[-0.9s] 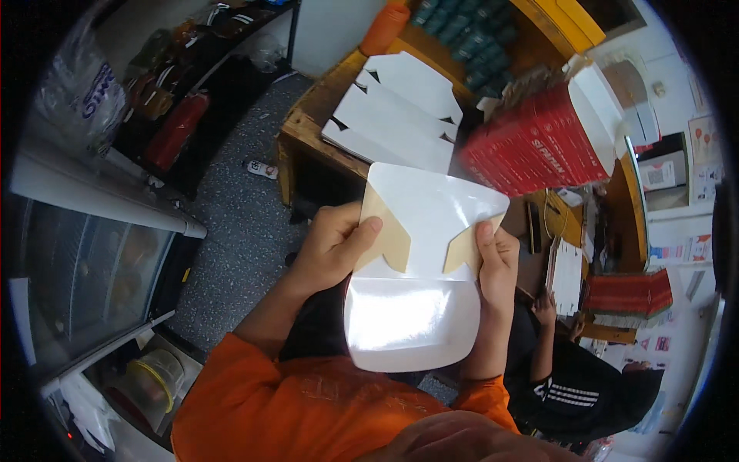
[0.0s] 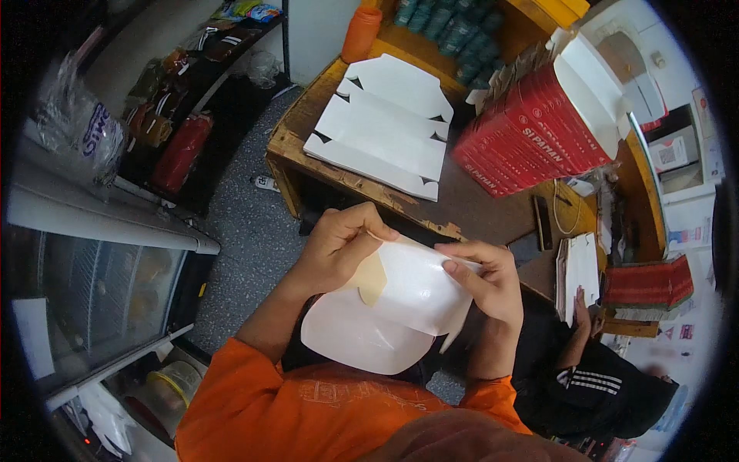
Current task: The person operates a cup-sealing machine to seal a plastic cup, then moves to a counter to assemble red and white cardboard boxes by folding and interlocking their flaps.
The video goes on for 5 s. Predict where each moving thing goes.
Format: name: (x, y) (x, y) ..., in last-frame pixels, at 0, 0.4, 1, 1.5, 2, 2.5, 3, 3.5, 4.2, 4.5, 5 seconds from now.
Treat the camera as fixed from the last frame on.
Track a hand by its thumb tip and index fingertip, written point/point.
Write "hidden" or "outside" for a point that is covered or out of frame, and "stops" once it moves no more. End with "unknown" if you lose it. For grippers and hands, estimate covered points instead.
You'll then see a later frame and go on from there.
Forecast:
red and white folded cardboard box: (393, 303) (422, 312) (450, 332) (461, 313) (473, 315) (472, 308) (542, 267) (548, 269) (559, 249) (607, 252) (620, 123)
tall stack of nested red boxes: (531, 129) (531, 129) (531, 129) (531, 129) (531, 129) (531, 129) (531, 129) (516, 123) (523, 154) (524, 156) (541, 161)
left hand: (380, 236)/(388, 235) (426, 267)/(414, 265) (455, 305)/(453, 295) (470, 250)/(454, 259) (499, 274)/(485, 275) (493, 248)/(479, 253) (531, 176)/(522, 170) (590, 158)/(605, 143) (568, 135)/(584, 133) (578, 143)/(589, 132) (580, 145)/(594, 115)
right hand: (459, 259)/(449, 262) (461, 284)/(451, 276) (470, 327)/(465, 332) (486, 338)/(464, 335) (520, 324)/(492, 317) (494, 324)/(479, 330) (507, 354)/(560, 315) (516, 307)/(559, 305) (520, 287)/(558, 282) (585, 292)/(621, 302) (614, 147)/(652, 123)

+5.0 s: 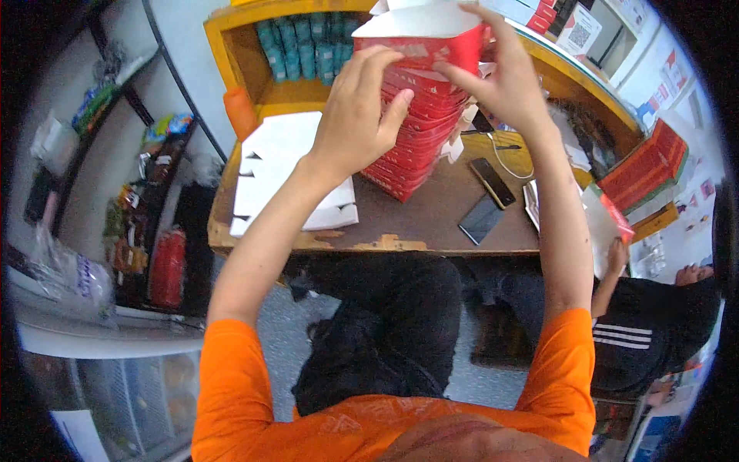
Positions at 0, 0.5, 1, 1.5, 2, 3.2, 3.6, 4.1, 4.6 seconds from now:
red and white folded cardboard box: (418, 37) (431, 39) (442, 32) (442, 35) (437, 31) (424, 50) stops
tall stack of nested red boxes: (418, 129) (431, 135) (444, 133) (444, 136) (439, 129) (424, 124) (406, 117) stops
flat die-cut cardboard box blank: (283, 167) (283, 167) (283, 167) (283, 167) (283, 167) (283, 167) (283, 167) (287, 172) (312, 250)
left hand: (408, 92)/(396, 54) (443, 78)/(417, 57) (434, 70)/(410, 52) (446, 74)/(423, 64) (445, 54)/(450, 26) (418, 32)/(407, 25) (311, 151)/(298, 128) (284, 193)/(282, 191) (348, 308)/(351, 296)
right hand: (453, 62)/(471, 2) (440, 82)/(464, 36) (445, 86)/(449, 84) (443, 90)/(446, 87) (465, 82)/(452, 67) (391, 199)/(442, 167) (393, 196)/(436, 156) (408, 199)/(443, 177) (371, 284)/(374, 247)

